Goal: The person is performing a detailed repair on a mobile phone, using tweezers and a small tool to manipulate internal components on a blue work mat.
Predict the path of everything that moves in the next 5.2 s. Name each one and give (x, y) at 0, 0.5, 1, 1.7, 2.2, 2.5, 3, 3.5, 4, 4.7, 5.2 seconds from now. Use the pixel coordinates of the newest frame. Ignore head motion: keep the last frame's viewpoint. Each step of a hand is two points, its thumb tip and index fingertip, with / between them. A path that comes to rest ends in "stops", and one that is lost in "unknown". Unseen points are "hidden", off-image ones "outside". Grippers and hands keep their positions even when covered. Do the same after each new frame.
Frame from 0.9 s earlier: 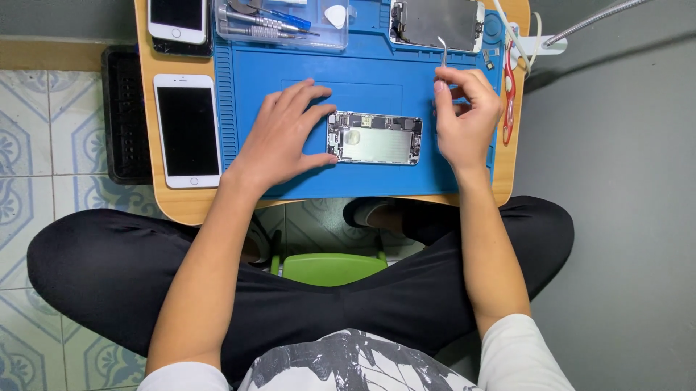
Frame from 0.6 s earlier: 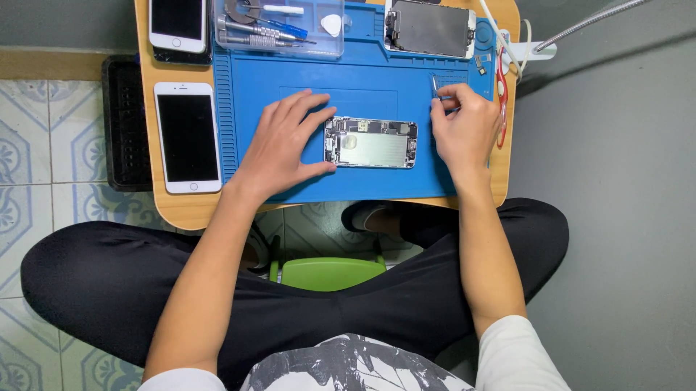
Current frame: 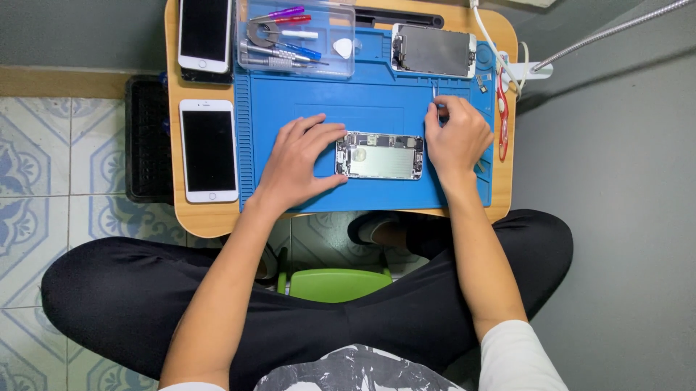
small blue-handled screwdriver: (296, 50) (296, 50) (308, 57) (413, 109) (405, 108) (408, 107) (369, 131) (359, 136) stops
left hand: (344, 179)/(346, 135) (348, 182)/(343, 134) (347, 179)/(344, 138) (346, 182)/(346, 136) (345, 158)/(342, 139) (347, 135)/(341, 135) stops
right hand: (437, 105)/(437, 102) (376, 71)/(374, 72) (311, 57)/(322, 57) (414, 104)/(412, 96) (402, 113)/(408, 93) (400, 115)/(414, 93) (357, 141)/(379, 119) (349, 145)/(367, 125) (349, 145)/(367, 126) stops

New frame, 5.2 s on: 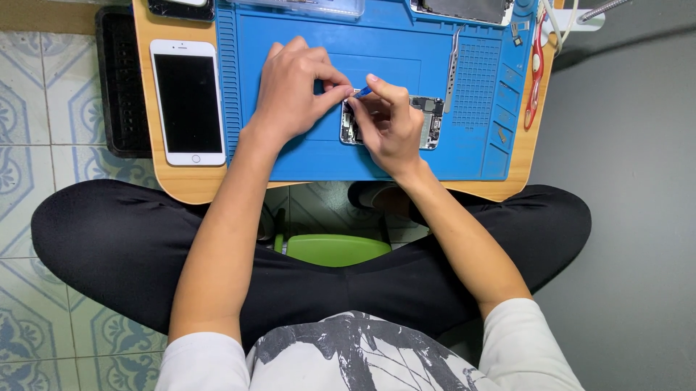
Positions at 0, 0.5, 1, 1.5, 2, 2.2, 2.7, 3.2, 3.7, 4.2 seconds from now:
right hand: (353, 101)/(371, 80) (350, 99)/(352, 93) (351, 93)/(350, 87) (350, 97)/(349, 93) (354, 95)/(347, 83) (351, 96)/(353, 89) (351, 95)/(348, 86) (347, 101)/(352, 102) stops

